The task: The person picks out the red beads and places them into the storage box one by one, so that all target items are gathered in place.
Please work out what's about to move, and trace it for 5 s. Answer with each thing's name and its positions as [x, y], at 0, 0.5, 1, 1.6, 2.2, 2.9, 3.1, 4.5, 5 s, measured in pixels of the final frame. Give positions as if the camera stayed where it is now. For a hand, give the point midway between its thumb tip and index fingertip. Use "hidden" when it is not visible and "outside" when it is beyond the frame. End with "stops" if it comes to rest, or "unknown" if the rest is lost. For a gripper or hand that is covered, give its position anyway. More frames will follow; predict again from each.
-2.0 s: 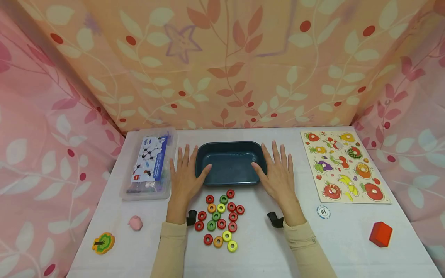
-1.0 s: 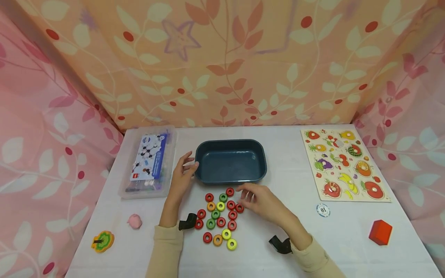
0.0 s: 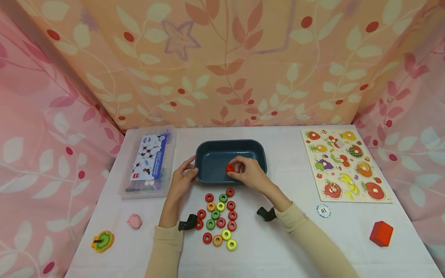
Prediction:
red ring bead: [229, 168] [217, 167] [205, 162] stops
red ring bead: [209, 198] [209, 198] [209, 198] [209, 198] [209, 199] [207, 180] [216, 167] [205, 169] [205, 169]
right hand: [227, 173] [214, 169] [206, 168] [202, 199] [206, 202] [206, 183] [214, 169] [223, 192] [232, 198]

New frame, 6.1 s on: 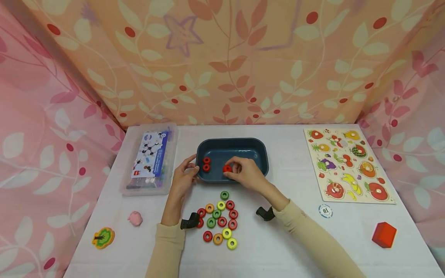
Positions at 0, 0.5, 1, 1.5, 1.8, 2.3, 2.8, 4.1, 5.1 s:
red ring bead: [227, 169] [217, 167] [210, 163] stops
red ring bead: [229, 205] [229, 205] [229, 205] [229, 205] [229, 205] [226, 201] [225, 169] [213, 169] [213, 169]
right hand: [223, 173] [218, 170] [217, 169] [225, 204] [229, 206] [224, 205] [224, 173] [218, 170] [231, 216]

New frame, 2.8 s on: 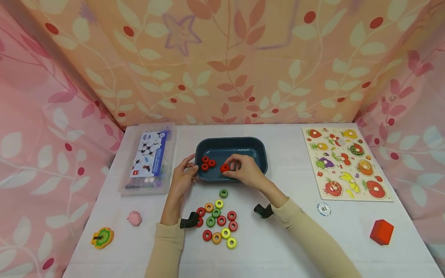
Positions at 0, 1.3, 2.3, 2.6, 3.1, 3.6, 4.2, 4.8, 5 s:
red ring bead: [225, 168] [212, 169] stops
red ring bead: [232, 215] [232, 215] [231, 211] [230, 200] [226, 167] [224, 164] [214, 158] stops
right hand: [223, 172] [217, 169] [231, 215] [229, 204] [225, 171] [222, 166] [220, 162] [223, 201] [230, 219]

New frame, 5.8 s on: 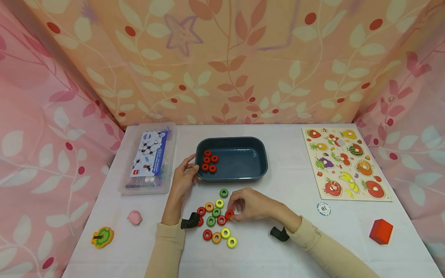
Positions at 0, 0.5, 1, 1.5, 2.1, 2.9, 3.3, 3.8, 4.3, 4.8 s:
red ring bead: [229, 214] [225, 169] [223, 168] [218, 165] [214, 163] stops
red ring bead: [221, 220] [221, 220] [221, 220] [221, 220] [221, 220] [222, 220] [221, 207] [227, 164] [228, 168] [223, 161]
right hand: [230, 217] [226, 173] [222, 170] [219, 166] [218, 161] [221, 224] [219, 211] [224, 168] [225, 170] [224, 163]

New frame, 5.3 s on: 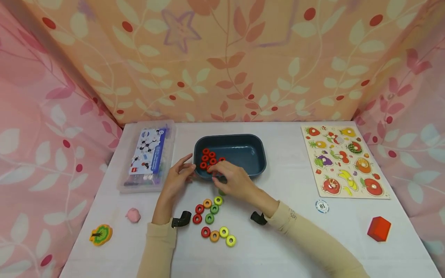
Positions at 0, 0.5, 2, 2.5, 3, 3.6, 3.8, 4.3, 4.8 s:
red ring bead: [200, 208] [199, 208] [222, 165] stops
red ring bead: [197, 219] [197, 219] [197, 219] [197, 219] [199, 213] [224, 160] [233, 160] [228, 160] [228, 160]
right hand: [210, 178] [197, 211] [212, 172] [193, 222] [196, 217] [222, 163] [230, 162] [223, 167] [204, 222]

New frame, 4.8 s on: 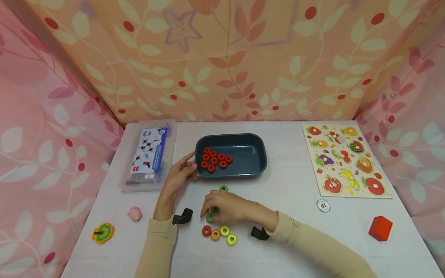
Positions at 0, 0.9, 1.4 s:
red ring bead: [207, 230] [207, 201] [232, 160]
right hand: [205, 220] [206, 205] [228, 163]

